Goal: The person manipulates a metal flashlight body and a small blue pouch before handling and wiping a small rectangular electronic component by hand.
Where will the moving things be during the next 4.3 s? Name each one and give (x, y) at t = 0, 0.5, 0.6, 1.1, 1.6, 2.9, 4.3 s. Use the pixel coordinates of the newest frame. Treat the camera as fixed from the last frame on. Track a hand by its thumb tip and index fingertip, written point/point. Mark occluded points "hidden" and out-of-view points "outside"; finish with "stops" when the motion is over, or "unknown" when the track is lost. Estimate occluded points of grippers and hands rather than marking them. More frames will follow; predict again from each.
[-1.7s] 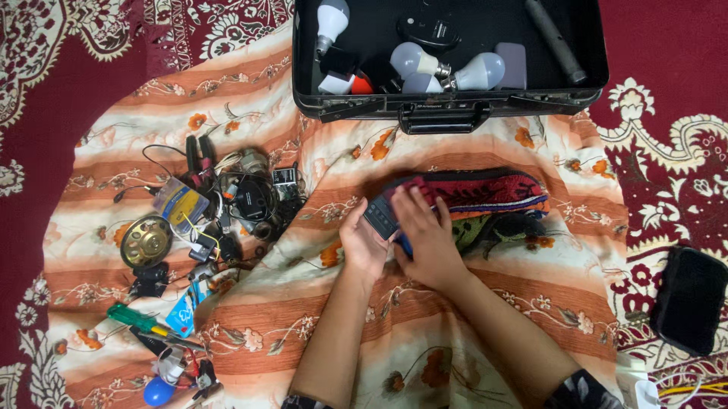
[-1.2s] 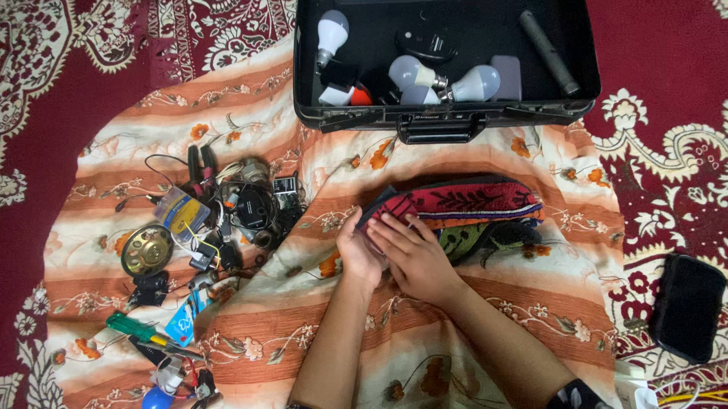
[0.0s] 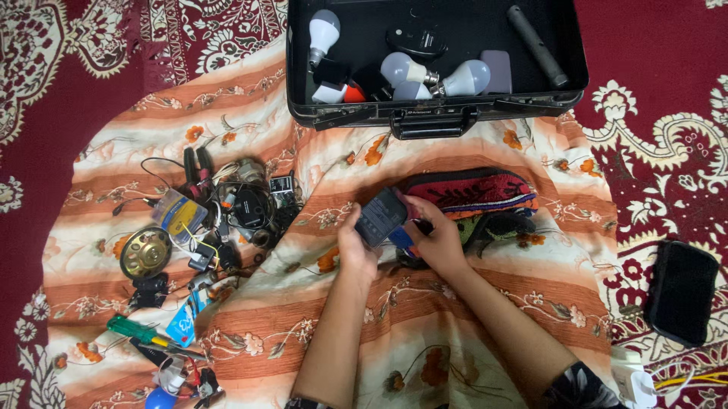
dark gray rectangular electronic device: (381, 217) (367, 204) (365, 206) (380, 213) (376, 209) hidden (366, 218)
multicolored patterned cloth: (464, 209) (450, 212) (449, 212) (471, 212) (468, 214) (446, 215) (451, 212)
left hand: (357, 210)/(369, 210) (361, 207)/(383, 202) (355, 208)/(383, 202) (382, 208)/(382, 202) (397, 220)/(389, 202) (356, 212)/(380, 206) (350, 210)/(375, 198)
right hand: (406, 224)/(407, 197) (380, 256)/(375, 215) (376, 257)/(375, 210) (430, 206)/(431, 205) (427, 208)/(427, 207) (399, 257)/(372, 219) (407, 245)/(387, 210)

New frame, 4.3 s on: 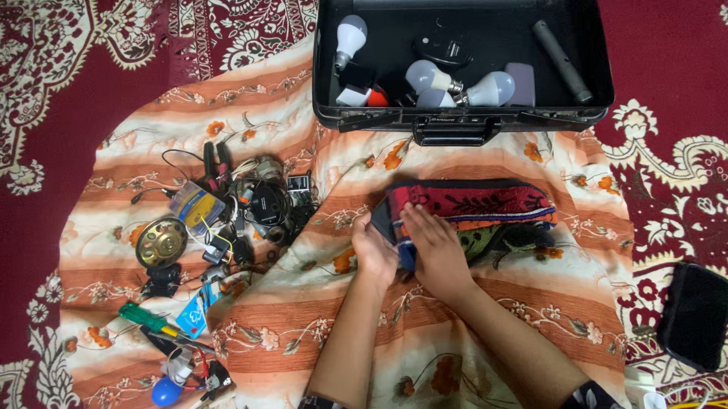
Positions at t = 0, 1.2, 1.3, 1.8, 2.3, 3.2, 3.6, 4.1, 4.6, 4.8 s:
dark gray rectangular electronic device: (381, 222) (391, 211) (392, 207) (393, 206) (387, 204) (382, 207) (377, 209) (384, 211) (386, 215) (387, 217)
left hand: (366, 213)/(390, 202) (368, 211)/(393, 203) (365, 208)/(391, 206) (365, 205)/(390, 203) (365, 207)/(387, 197) (393, 208)/(393, 204) (379, 206)/(387, 211) (402, 228)/(400, 210) (359, 208)/(388, 205) (365, 210)/(390, 204)
right hand: (422, 249)/(405, 213) (416, 248)/(405, 212) (412, 266)/(386, 233) (409, 267)/(388, 235) (408, 263)/(398, 214) (408, 255)/(403, 209) (407, 252)/(405, 207) (408, 248)/(408, 201) (408, 252)/(388, 216) (418, 249)/(402, 207)

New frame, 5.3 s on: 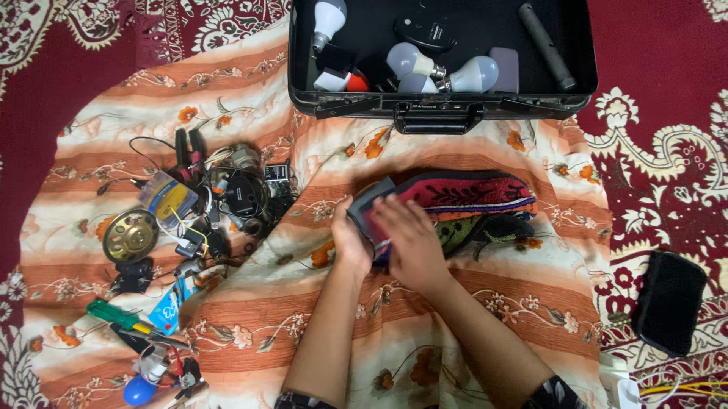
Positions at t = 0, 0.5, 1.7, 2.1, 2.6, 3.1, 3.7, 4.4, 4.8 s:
dark gray rectangular electronic device: (370, 206) (372, 204) (380, 199) (375, 189) (367, 199) (366, 189) (365, 193) (350, 197) (352, 195)
left hand: (346, 199)/(371, 195) (349, 194)/(368, 192) (362, 197)/(376, 187) (350, 194)/(373, 189) (351, 197)/(372, 191) (341, 198)/(362, 186) (352, 194)/(364, 188) (356, 194)/(350, 197) (344, 193)/(363, 200)
right hand: (398, 245)/(375, 213) (395, 244)/(371, 204) (405, 228)/(403, 191) (395, 244)/(370, 212) (381, 259)/(371, 210) (377, 257)/(369, 208) (385, 246)/(387, 196) (383, 248)/(375, 205) (381, 249)/(372, 204)

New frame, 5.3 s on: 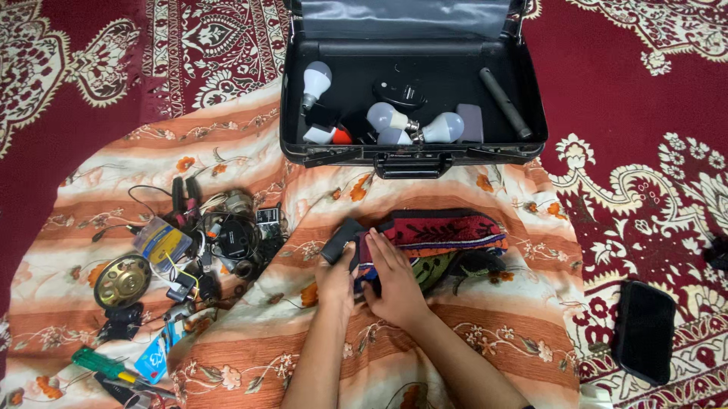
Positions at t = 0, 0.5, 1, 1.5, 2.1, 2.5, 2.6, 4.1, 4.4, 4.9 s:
dark gray rectangular electronic device: (341, 241) (343, 244) (349, 248) (351, 252) (356, 251) (343, 246) (352, 251) (359, 252) (360, 248) (377, 243)
left hand: (352, 244)/(348, 236) (341, 242)/(348, 243) (365, 247)/(361, 246) (364, 245)/(366, 249) (373, 250)/(372, 245) (352, 241)/(351, 240) (369, 248)/(365, 243) (342, 238)/(360, 244) (333, 238)/(347, 242) (376, 260)/(371, 246)
right hand: (368, 285)/(369, 236) (371, 283)/(368, 238) (383, 252)/(380, 238) (388, 244)/(386, 239) (389, 244)/(390, 240) (376, 254)/(378, 248) (385, 247)/(386, 243) (386, 249)/(387, 246) (415, 230)/(413, 228) (406, 240)/(404, 237)

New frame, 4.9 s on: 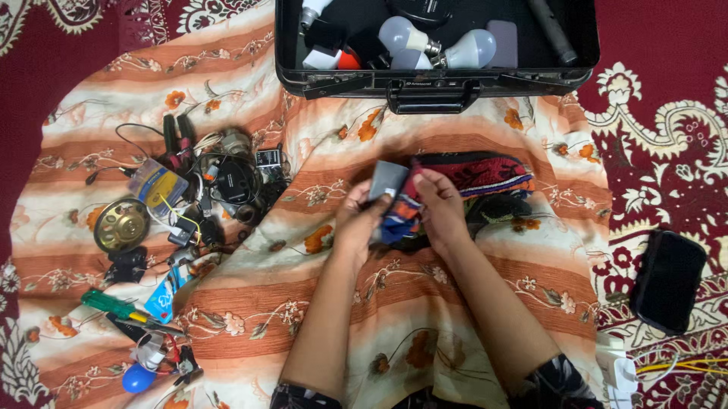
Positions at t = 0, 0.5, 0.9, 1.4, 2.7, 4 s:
dark gray rectangular electronic device: (388, 183) (379, 179) (383, 184) (389, 187) (358, 184) (377, 191)
left hand: (386, 201)/(380, 185) (374, 196)/(371, 181) (384, 200)/(376, 190) (395, 210)/(384, 185) (356, 187)/(348, 180) (346, 182)/(366, 191)
right hand: (420, 179)/(418, 176) (416, 181)/(417, 176) (410, 185)/(413, 178) (415, 187)/(420, 180) (393, 206)/(395, 202) (398, 198)/(396, 206)

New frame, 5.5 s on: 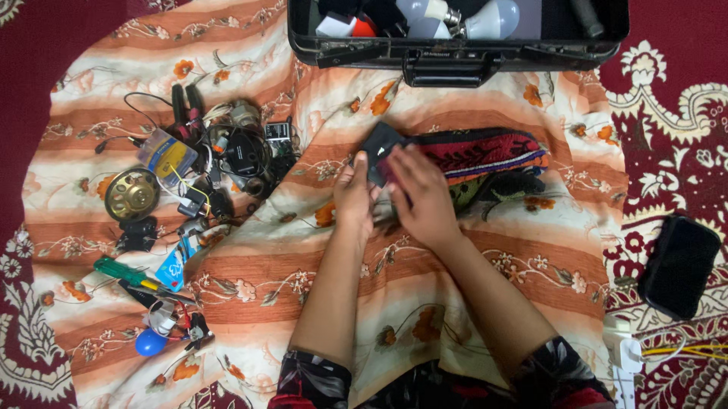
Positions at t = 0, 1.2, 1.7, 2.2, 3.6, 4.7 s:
dark gray rectangular electronic device: (381, 151) (392, 167) (390, 168) (393, 170) (396, 170) (395, 160)
left hand: (361, 154)/(370, 160) (391, 168)/(389, 162) (396, 176)/(386, 164) stops
right hand: (394, 186)/(391, 156) (404, 177)/(407, 179) (406, 174)/(403, 177) (414, 170)/(406, 176) (406, 182)/(408, 175) (420, 178)/(410, 170)

